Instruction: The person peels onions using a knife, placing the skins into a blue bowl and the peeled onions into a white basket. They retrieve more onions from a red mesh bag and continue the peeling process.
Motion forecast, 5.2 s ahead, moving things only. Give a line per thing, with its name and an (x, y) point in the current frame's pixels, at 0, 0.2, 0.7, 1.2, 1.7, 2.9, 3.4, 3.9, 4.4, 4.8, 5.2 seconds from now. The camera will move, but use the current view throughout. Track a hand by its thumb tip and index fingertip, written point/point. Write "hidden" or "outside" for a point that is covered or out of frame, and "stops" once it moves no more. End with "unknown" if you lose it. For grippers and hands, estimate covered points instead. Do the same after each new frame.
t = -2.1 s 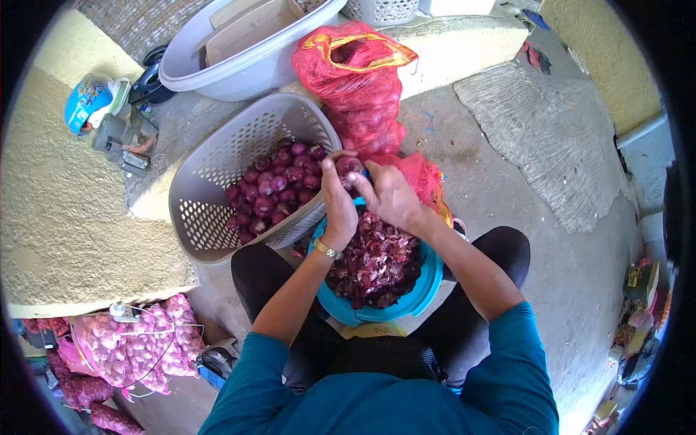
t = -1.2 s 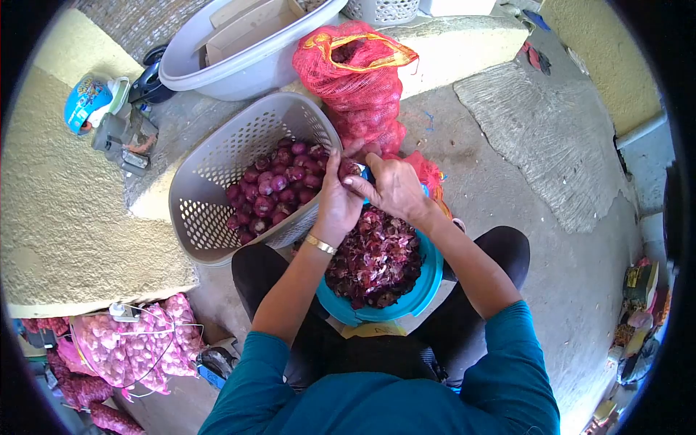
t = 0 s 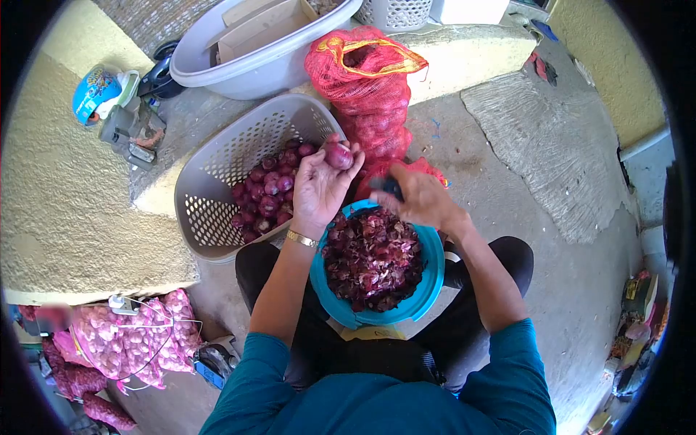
red onion: (338, 156) (350, 155) (359, 153) (364, 160) (370, 164) (373, 161) (374, 162) (376, 162) (378, 163) (374, 160) (370, 163)
blue-handled knife: (389, 187) (396, 154) (402, 156) (403, 143) (398, 161) (405, 164) (406, 166) (409, 163) (409, 154) (406, 162) (403, 160)
left hand: (318, 151)/(333, 139) (336, 152)/(348, 138) (368, 166)/(360, 139) (371, 172)/(358, 142) (375, 183)/(366, 147) (372, 180)/(369, 146) (368, 177)/(368, 147) (365, 173)/(370, 148) stops
right hand: (375, 207)/(389, 183) (383, 161)/(394, 151) (375, 160)/(378, 156) (390, 149)/(398, 154) (378, 179)/(399, 161) (378, 184)/(406, 159) (379, 186)/(407, 160) (379, 186)/(411, 163) (379, 181)/(412, 158) (379, 187)/(408, 158) (378, 187)/(407, 157)

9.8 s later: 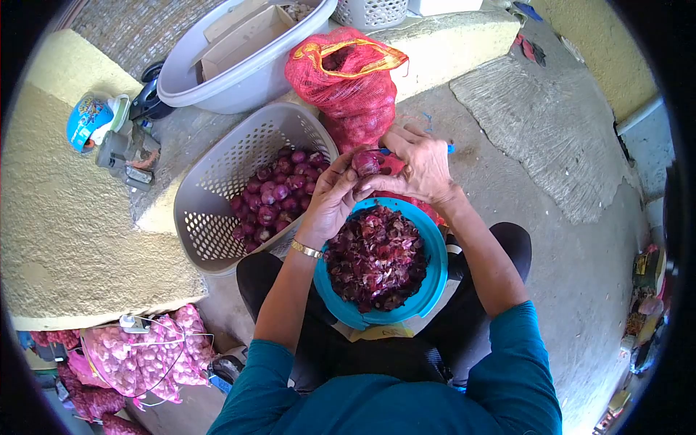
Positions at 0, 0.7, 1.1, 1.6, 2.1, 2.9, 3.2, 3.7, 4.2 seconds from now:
red onion: (368, 163) (365, 163) (366, 163) (358, 163) (345, 161) (353, 161) (360, 162) (353, 164) (357, 172)
blue-handled knife: (387, 151) (388, 160) (387, 150) (388, 163) (388, 178) (391, 150) (383, 154) (386, 165) (396, 156)
left hand: (350, 170)/(358, 149) (348, 171)/(359, 145) (347, 168)/(357, 146) (343, 165)/(353, 144) (333, 161)/(343, 145) (330, 159)/(348, 142) (344, 168)/(356, 147) (339, 164)/(352, 146) (342, 167)/(357, 149)
right hand: (362, 185)/(397, 153) (364, 186)/(395, 156) (363, 186)/(392, 151) (367, 182)/(396, 159) (371, 184)/(376, 171) (366, 173)/(389, 144) (357, 180)/(381, 145) (361, 184)/(378, 158) (365, 167)/(366, 158)

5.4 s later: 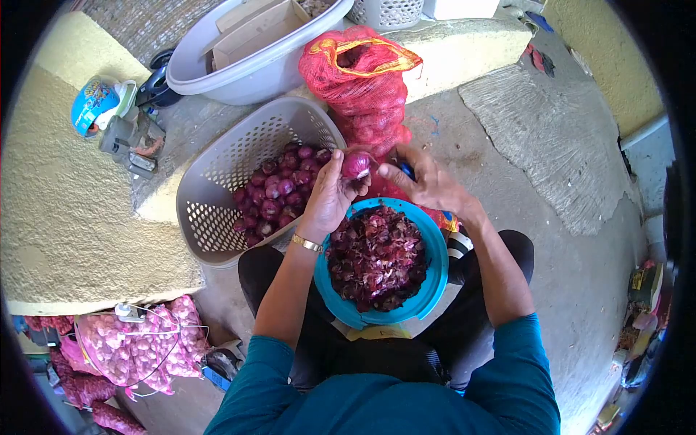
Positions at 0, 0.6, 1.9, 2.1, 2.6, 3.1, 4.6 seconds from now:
red onion: (356, 165) (334, 160) (345, 164) (355, 166) (368, 170) (363, 163) (362, 158)
blue-handled knife: (406, 170) (406, 185) (384, 175) (387, 160) (397, 147) (408, 154) (407, 151)
left hand: (336, 152)/(363, 150) (308, 145)/(343, 149) (318, 148)/(351, 153) (326, 151)/(354, 157) (342, 155)/(367, 157) (371, 173)/(363, 145) (372, 169)/(358, 150)
right hand: (380, 170)/(393, 153) (400, 206)/(401, 194) (380, 183)/(384, 174) (369, 172)/(378, 162) (382, 151)/(388, 160) (374, 163)/(377, 157) (380, 144)/(383, 160)

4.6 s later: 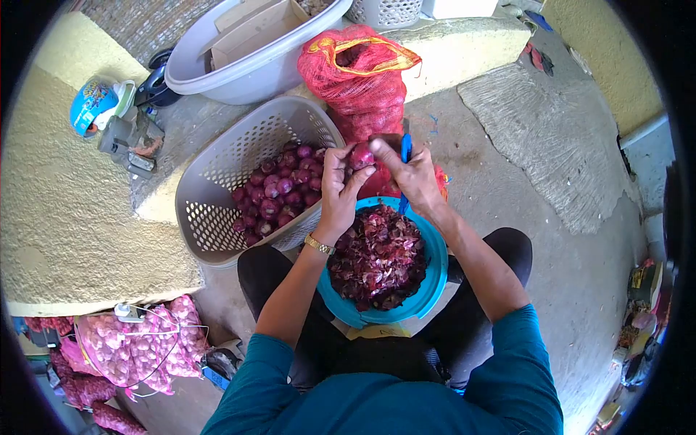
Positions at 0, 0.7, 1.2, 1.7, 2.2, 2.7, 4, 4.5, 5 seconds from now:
red onion: (361, 157) (354, 156) (350, 160) (350, 158) (359, 169) (361, 168) (342, 170) (344, 164) (334, 161)
blue-handled knife: (406, 149) (397, 153) (385, 162) (404, 179) (391, 159) (394, 152) (381, 157) (389, 151) (406, 161)
left hand: (371, 167)/(357, 148) (366, 167)/(354, 134) (365, 169)/(348, 144) (361, 169)/(349, 139) (368, 178)/(355, 149) (372, 177)/(361, 153) (359, 178)/(334, 145) (361, 174)/(339, 145) (350, 174)/(334, 142)
right hand: (379, 143)/(382, 158) (364, 161)/(370, 150) (365, 164)/(372, 159) (381, 204)/(387, 197) (361, 162)/(376, 172) (369, 155)/(380, 167) (353, 162)/(353, 160) (356, 159)/(359, 157) (371, 168)/(380, 166)

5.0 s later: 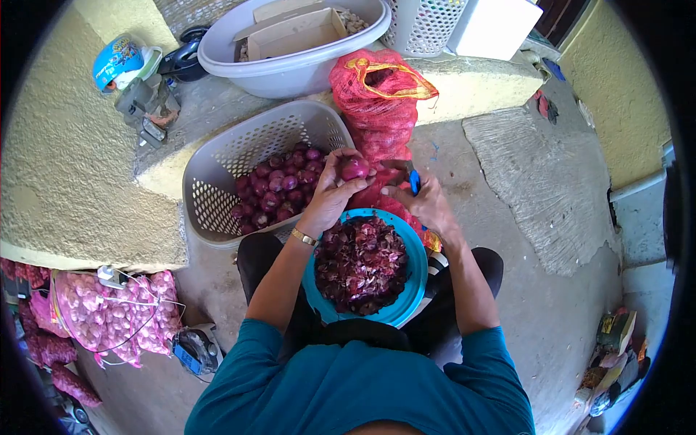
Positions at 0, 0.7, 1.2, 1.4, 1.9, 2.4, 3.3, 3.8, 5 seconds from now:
blue-handled knife: (414, 181) (415, 167) (408, 169) (406, 170) (406, 176) (398, 226) (410, 216) (430, 175) (411, 187)
large red onion: hidden hidden hidden hidden hidden hidden hidden (385, 126) (378, 187)
left hand: (365, 183)/(356, 153) (364, 175)/(366, 152) (359, 172)/(362, 157) (362, 172)/(363, 159) (283, 166)/(311, 160) (369, 91)/(369, 84) (381, 73)/(372, 69) (368, 117)/(388, 122) (350, 168)/(384, 173)
right hand: (386, 181)/(391, 181) (393, 160)/(392, 154) (382, 165)/(385, 165) (379, 166)/(382, 173) (390, 177)/(400, 186) (400, 235)/(406, 227) (408, 223)/(416, 214) (432, 183)/(437, 180) (389, 201)/(413, 191)

